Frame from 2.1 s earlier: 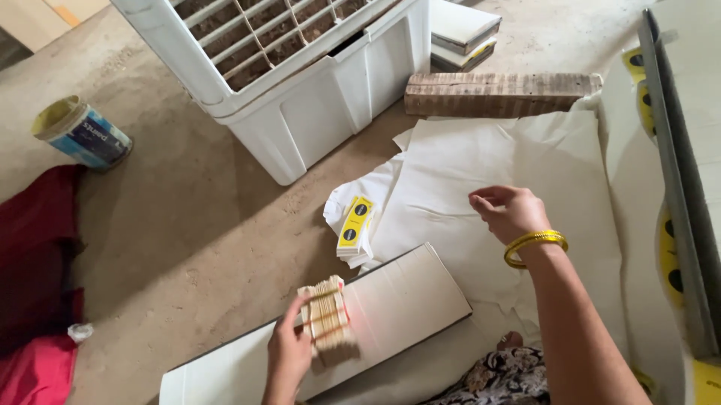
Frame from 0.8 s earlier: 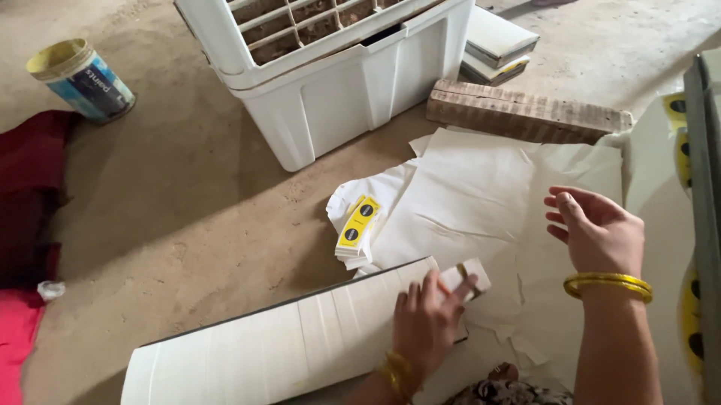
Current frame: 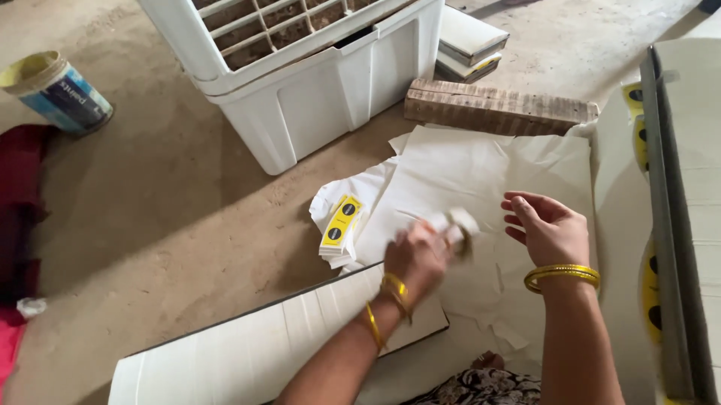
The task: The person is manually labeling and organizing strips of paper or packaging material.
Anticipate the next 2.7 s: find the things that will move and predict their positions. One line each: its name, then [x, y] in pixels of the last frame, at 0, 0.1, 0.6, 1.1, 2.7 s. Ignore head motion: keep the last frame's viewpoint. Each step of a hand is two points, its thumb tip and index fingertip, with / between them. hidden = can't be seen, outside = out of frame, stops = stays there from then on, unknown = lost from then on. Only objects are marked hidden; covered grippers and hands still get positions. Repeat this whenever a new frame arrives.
rubber-banded bundle of paper pieces: [448, 234] [416, 197] [398, 212] stops
long metal tray of paper blanks: [282, 343] [282, 343] [321, 308] [326, 315] [259, 359]
left hand: [445, 244]/[436, 234] [423, 215]/[416, 200] [433, 277]/[404, 227] [428, 277]/[397, 225] outside
right hand: [517, 199]/[509, 196] [510, 197]/[502, 195] [455, 224]/[454, 227] [429, 283]/[434, 286] [440, 281]/[458, 264]

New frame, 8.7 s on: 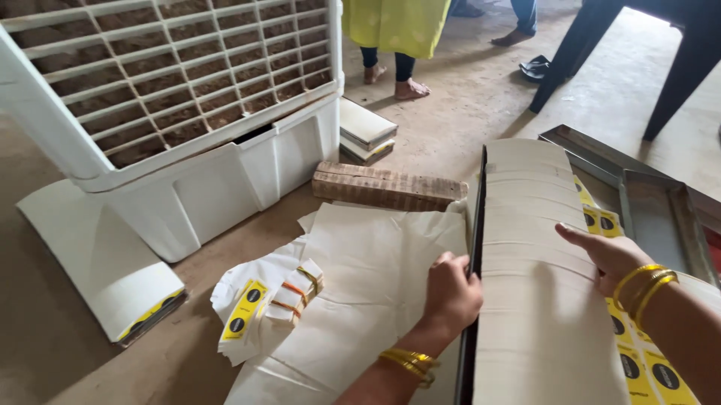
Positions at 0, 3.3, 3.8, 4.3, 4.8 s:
long metal tray of paper blanks: [537, 281] outside outside [244, 404] outside
left hand: [473, 273]/[468, 262] outside outside outside outside
right hand: [561, 228]/[587, 255] [365, 293]/[393, 307] unknown

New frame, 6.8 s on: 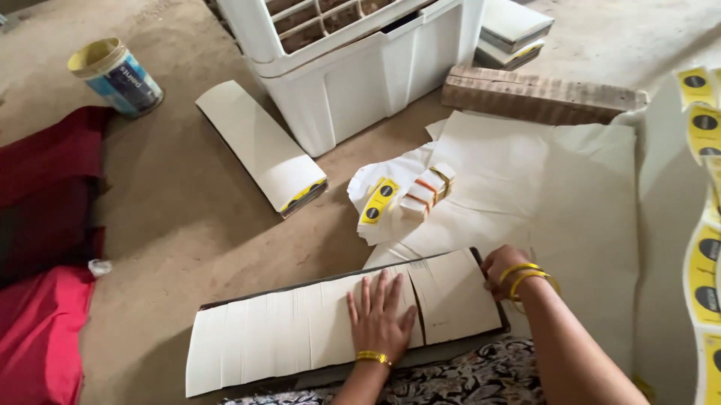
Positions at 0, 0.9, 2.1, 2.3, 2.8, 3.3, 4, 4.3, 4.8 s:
small stack of yellow Nescafe labels: [379, 201] [379, 201] [362, 187] [358, 217] outside outside outside outside outside
left hand: [416, 304]/[397, 271] [497, 301]/[465, 250] [373, 202]/[355, 202] [374, 214]/[357, 223] outside outside/[465, 373] outside outside outside
right hand: [488, 281]/[483, 273] [487, 281]/[479, 282] [447, 238]/[458, 231] [437, 229]/[432, 229] outside outside outside outside outside

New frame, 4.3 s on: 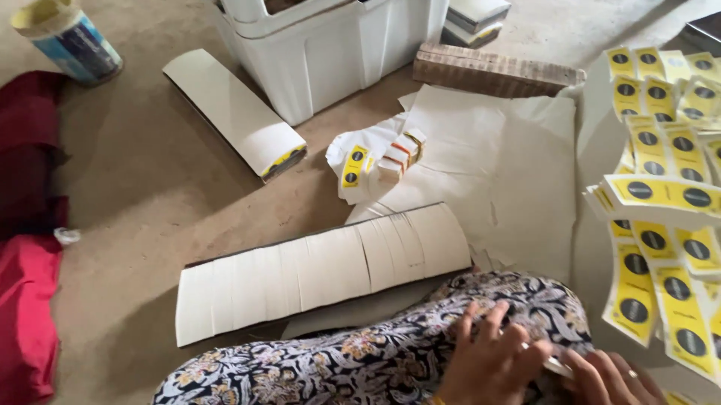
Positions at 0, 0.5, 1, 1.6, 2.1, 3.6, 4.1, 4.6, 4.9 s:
long metal tray of paper blanks: [324, 273] [324, 273] [324, 273] [315, 272] [312, 270] [310, 262] [317, 266] stops
small stack of yellow Nescafe labels: [550, 363] [547, 363] [518, 287] [457, 219] [449, 226] [449, 221] hidden hidden hidden
left hand: [550, 369]/[531, 337] [524, 361]/[528, 326] [453, 265]/[448, 242] [450, 221]/[423, 186] [441, 225]/[419, 187] [457, 233]/[440, 190] [395, 211]/[396, 204] [399, 219]/[396, 209] [385, 224]/[379, 212]
right hand: [567, 373]/[573, 351] [566, 375]/[575, 348] [539, 280]/[534, 269] [464, 210]/[463, 209] [453, 222]/[450, 221] [449, 220]/[441, 221] [441, 226]/[442, 222] [441, 230]/[444, 224] [443, 235]/[443, 228]

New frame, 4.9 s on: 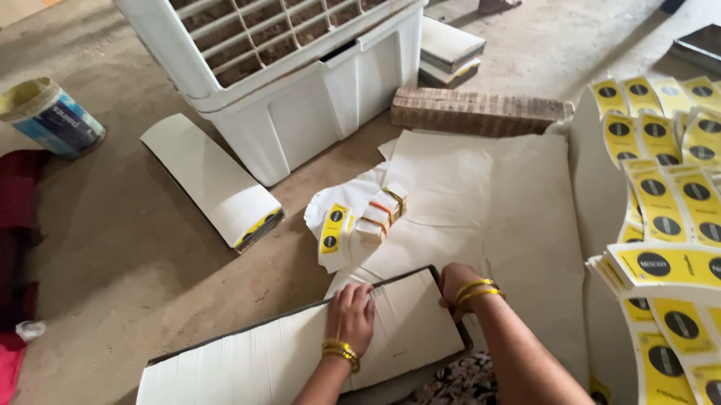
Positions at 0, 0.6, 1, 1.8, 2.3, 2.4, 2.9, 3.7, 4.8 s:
long metal tray of paper blanks: [306, 349] [319, 344] [317, 345] [305, 368] [305, 368] [305, 368] [305, 368] [293, 363] [313, 355]
small stack of yellow Nescafe labels: [333, 228] [337, 219] [338, 221] outside outside outside outside [472, 295] hidden
left hand: [375, 302]/[368, 288] [342, 224]/[322, 217] [349, 232]/[336, 230] outside outside outside outside [447, 299]/[429, 253] [344, 237]/[323, 238]
right hand: [443, 303]/[443, 294] [454, 283]/[457, 291] [447, 306]/[467, 303] [369, 297]/[374, 272] outside outside outside [479, 282]/[482, 274] [448, 308]/[470, 297]

